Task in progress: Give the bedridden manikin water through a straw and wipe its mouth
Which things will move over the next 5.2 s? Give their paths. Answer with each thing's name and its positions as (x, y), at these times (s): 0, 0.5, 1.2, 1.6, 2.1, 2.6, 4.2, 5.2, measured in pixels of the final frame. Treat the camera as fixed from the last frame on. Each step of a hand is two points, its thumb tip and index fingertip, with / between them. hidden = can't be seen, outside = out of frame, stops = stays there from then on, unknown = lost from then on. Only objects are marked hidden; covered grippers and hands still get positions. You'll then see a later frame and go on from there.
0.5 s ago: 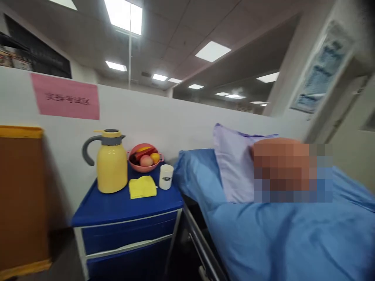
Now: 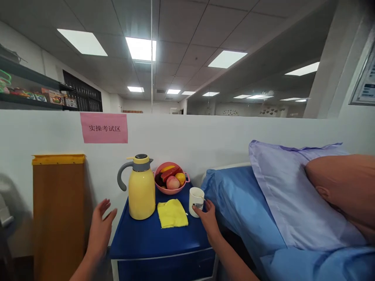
yellow thermos jug: (141, 189) (134, 193) (102, 209) hidden (136, 254) (155, 280) (145, 207) (139, 205)
white cup with straw: (196, 202) (197, 206) outside hidden hidden hidden hidden hidden
right hand: (195, 205)/(206, 199) (189, 208)/(196, 198) outside/(228, 274) unknown

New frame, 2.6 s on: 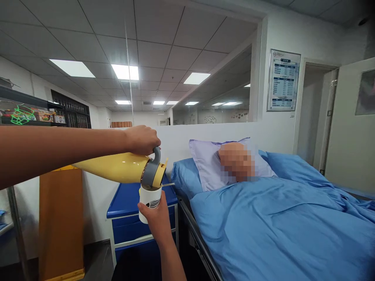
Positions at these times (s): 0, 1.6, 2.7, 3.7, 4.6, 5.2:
yellow thermos jug: (121, 168) (120, 159) (119, 159) (131, 178) (127, 180) (127, 180)
white cup with straw: (149, 203) (141, 203) (136, 205) (154, 212) (149, 215) (166, 209)
left hand: (157, 150)/(151, 150) (146, 144)/(150, 148) (147, 147)/(149, 149) (122, 160)/(119, 164) (118, 179)/(115, 180) (153, 191)/(154, 189)
right hand: (141, 204)/(149, 191) (132, 206)/(143, 193) (127, 209)/(138, 193) (149, 213)/(157, 207) (143, 217)/(153, 211) (160, 213)/(168, 205)

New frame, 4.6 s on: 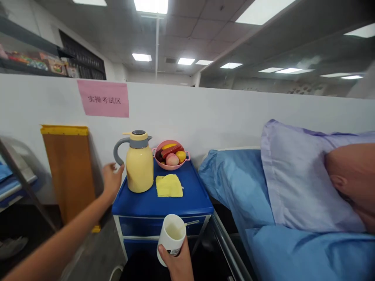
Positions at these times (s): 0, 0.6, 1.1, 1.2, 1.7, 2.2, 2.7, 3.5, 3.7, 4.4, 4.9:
white cup with straw: (172, 240) (210, 256) outside outside hidden outside outside outside outside outside outside
yellow cloth: (169, 186) (170, 181) (193, 233) (205, 245) outside outside (374, 267) outside outside outside outside
left hand: (124, 165)/(120, 166) (175, 188)/(175, 183) (192, 225)/(192, 219) (204, 235)/(203, 224) outside/(345, 270) outside (353, 244)/(342, 237) (359, 253)/(340, 241) (356, 254)/(343, 242) (360, 259)/(350, 245) (373, 264)/(359, 249)
right hand: (161, 242)/(175, 224) (198, 259)/(209, 236) outside/(248, 265) outside unknown

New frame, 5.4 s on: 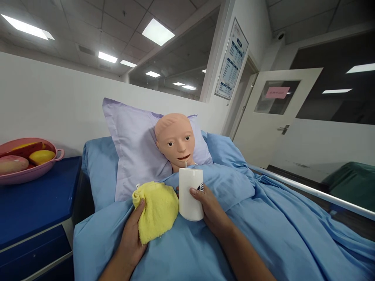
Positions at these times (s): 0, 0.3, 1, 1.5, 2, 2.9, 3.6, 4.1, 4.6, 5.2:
white cup with straw: (191, 194) (191, 194) (191, 195) (191, 194) (191, 195) (208, 190) stops
yellow cloth: (156, 210) (156, 210) (156, 210) (156, 210) (156, 211) (197, 152) (192, 152) (195, 150) (184, 166) (179, 167)
right hand: (189, 187)/(183, 181) (190, 187)/(184, 181) (189, 188)/(183, 181) (189, 188)/(183, 182) (188, 188)/(183, 181) (203, 183)/(210, 173) (209, 180)/(211, 174) stops

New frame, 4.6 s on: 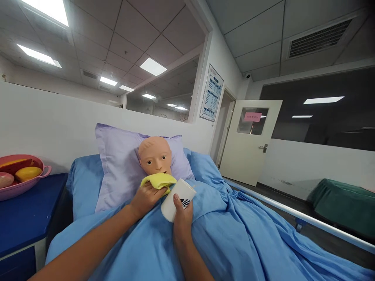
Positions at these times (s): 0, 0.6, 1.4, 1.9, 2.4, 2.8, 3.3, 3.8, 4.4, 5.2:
white cup with straw: (178, 201) (177, 201) (158, 210) (160, 208) (158, 209) (157, 209) (157, 208) (158, 208) (159, 207) (172, 203)
yellow cloth: (159, 182) (157, 183) (138, 203) (139, 204) (138, 205) (137, 205) (137, 204) (138, 205) (138, 206) (166, 167)
left hand: (164, 193)/(169, 188) (159, 194)/(165, 189) (135, 199)/(138, 193) (133, 200)/(137, 195) (133, 200)/(137, 194) (134, 200)/(137, 193) (134, 200)/(137, 194) (135, 200)/(138, 193) (134, 200)/(137, 193) (167, 181)/(176, 175)
right hand: (177, 193)/(182, 189) (175, 194)/(181, 190) (151, 208)/(158, 196) (154, 204)/(160, 195) (154, 205)/(158, 194) (152, 205)/(157, 194) (153, 204)/(156, 195) (156, 201)/(158, 194) (157, 201)/(159, 195) (173, 195)/(176, 190)

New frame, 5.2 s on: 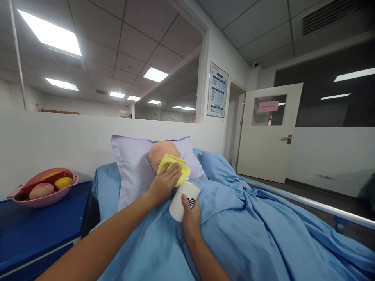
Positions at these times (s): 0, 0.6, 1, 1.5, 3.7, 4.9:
white cup with straw: (184, 201) (183, 201) (183, 200) (183, 201) (171, 207) (172, 207)
yellow cloth: (175, 168) (167, 175) (169, 175) (171, 171) hidden hidden
left hand: (177, 181)/(184, 175) (172, 187)/(179, 180) (173, 187)/(179, 183) (173, 183)/(183, 176) unknown
right hand: (184, 193)/(187, 189) (183, 192)/(185, 189) (184, 192)/(185, 190) (184, 192)/(185, 189) (169, 200)/(169, 197) (171, 198)/(170, 194)

